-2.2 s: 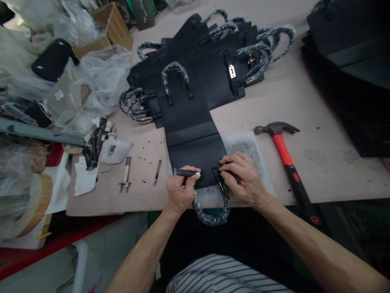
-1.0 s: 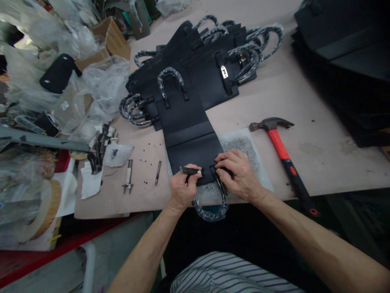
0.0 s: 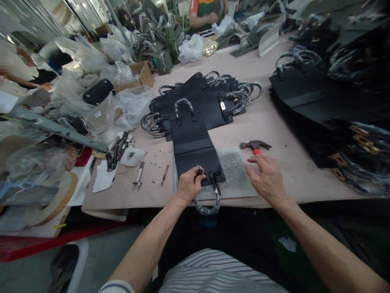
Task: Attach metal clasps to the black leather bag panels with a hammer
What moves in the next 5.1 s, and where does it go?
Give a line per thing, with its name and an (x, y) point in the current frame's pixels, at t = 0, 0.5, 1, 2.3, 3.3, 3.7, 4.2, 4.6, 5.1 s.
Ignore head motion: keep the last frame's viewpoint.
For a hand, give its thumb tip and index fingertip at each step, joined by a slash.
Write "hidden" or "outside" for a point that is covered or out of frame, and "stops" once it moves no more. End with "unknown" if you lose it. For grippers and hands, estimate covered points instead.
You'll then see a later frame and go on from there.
red and black claw hammer: (259, 156) (265, 175) (232, 181) (236, 180) (258, 171) stops
flat dark metal punch: (200, 170) (201, 171) (201, 171) (201, 172) (194, 168) (175, 160) (171, 164) (155, 163) (155, 166)
left hand: (202, 175)/(204, 173) (202, 176)/(204, 174) (202, 176)/(204, 173) (203, 176)/(205, 175) (198, 171)/(200, 170) (182, 162)/(183, 161) (175, 164)/(175, 163) (158, 168)/(157, 167) (171, 169)/(167, 168)
right hand: (247, 167)/(247, 163) (255, 172)/(259, 172) (239, 181)/(250, 188) (241, 182)/(249, 190) (206, 184)/(204, 169) (207, 184)/(204, 169) stops

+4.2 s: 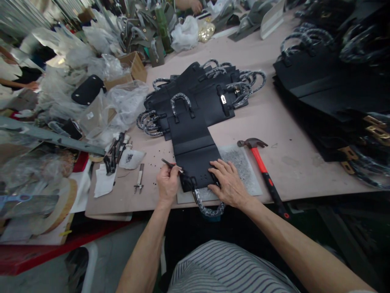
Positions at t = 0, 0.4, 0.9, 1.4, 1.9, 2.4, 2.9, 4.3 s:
red and black claw hammer: (263, 168) (263, 168) (263, 168) (263, 168) (263, 168) (263, 168) (263, 170) (254, 182)
flat dark metal punch: (172, 166) (155, 165) stops
thin round metal punch: (165, 176) (165, 176) (167, 172) (192, 169) (194, 171) (200, 173) stops
left hand: (176, 166)/(176, 164) (159, 171)/(157, 169) (172, 171)/(168, 170) (197, 170)/(194, 169) (198, 172)/(196, 171) (201, 176)/(205, 175) (201, 176)/(205, 175) (201, 178)/(206, 178)
right hand: (210, 185)/(208, 172) (210, 184)/(208, 172) (210, 185)/(208, 172) (210, 184)/(208, 171) (210, 185)/(208, 171) (211, 184)/(209, 172) (260, 176)/(262, 176) (249, 186)/(261, 191)

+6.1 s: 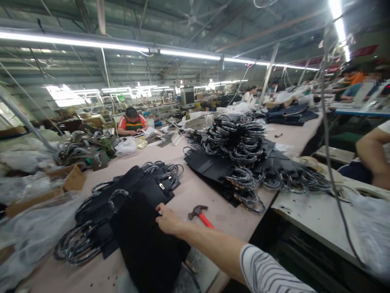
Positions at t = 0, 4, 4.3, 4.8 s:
black leather bag panel with handles: (145, 240) (210, 162) (210, 161) (210, 164)
right hand: (160, 219)/(158, 210) (228, 177)/(230, 178) (233, 173)/(234, 175) unknown

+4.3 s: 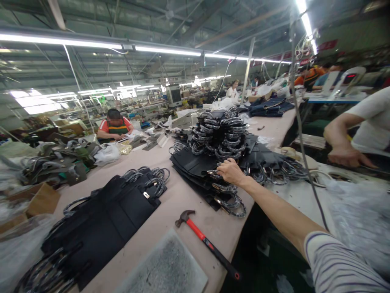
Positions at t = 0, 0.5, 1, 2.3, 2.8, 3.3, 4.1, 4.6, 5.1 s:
black leather bag panel with handles: (110, 225) (110, 225) (110, 225) (110, 225) (116, 230) outside (127, 265) (117, 277) (117, 280)

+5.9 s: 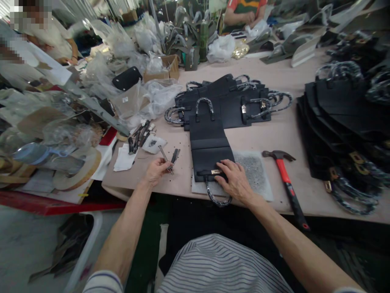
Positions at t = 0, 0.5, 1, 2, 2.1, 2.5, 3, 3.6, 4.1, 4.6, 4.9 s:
red and black claw hammer: (286, 180) (286, 180) (286, 180) (286, 180) (286, 180) (286, 180) (286, 180) (286, 180) (287, 181) (288, 183) (280, 167)
silver two-pronged punch: (166, 159) (187, 164) (191, 163) (191, 162) (190, 163) (190, 162) (199, 157) (209, 163) (208, 165) (204, 168) (201, 167)
left hand: (173, 164)/(169, 163) (195, 172)/(193, 169) (195, 173)/(194, 170) (196, 174)/(195, 171) (195, 174)/(194, 172) (195, 175)/(194, 172) (200, 172)/(201, 170) (202, 171)/(204, 170) stops
right hand: (218, 176)/(217, 165) (217, 176)/(216, 166) (217, 175)/(216, 166) (217, 175)/(216, 166) (218, 175)/(216, 166) (218, 175)/(216, 166) (218, 174)/(216, 166) (234, 175)/(232, 167) (286, 186)/(287, 181) (279, 179)/(284, 183) (267, 172)/(268, 182)

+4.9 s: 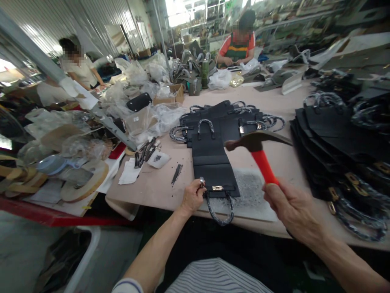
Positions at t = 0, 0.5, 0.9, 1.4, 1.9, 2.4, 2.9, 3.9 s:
red and black claw hammer: (274, 186) (249, 191) (245, 198) (302, 200) stops
silver two-pronged punch: (202, 182) (202, 184) (204, 187) (203, 184) (200, 186) (198, 189) (179, 176) (217, 180)
left hand: (203, 189)/(206, 186) (203, 190)/(206, 187) (203, 189)/(207, 187) (204, 188)/(207, 183) (204, 189)/(205, 186) (202, 189)/(202, 187) (190, 178)/(189, 177) (228, 183)/(225, 180)
right hand: (262, 189)/(265, 200) (248, 192)/(254, 201) (246, 197)/(255, 207) (293, 198)/(295, 204) (210, 193)/(209, 182) (212, 193)/(210, 181) (211, 194)/(209, 182) (243, 197)/(235, 195)

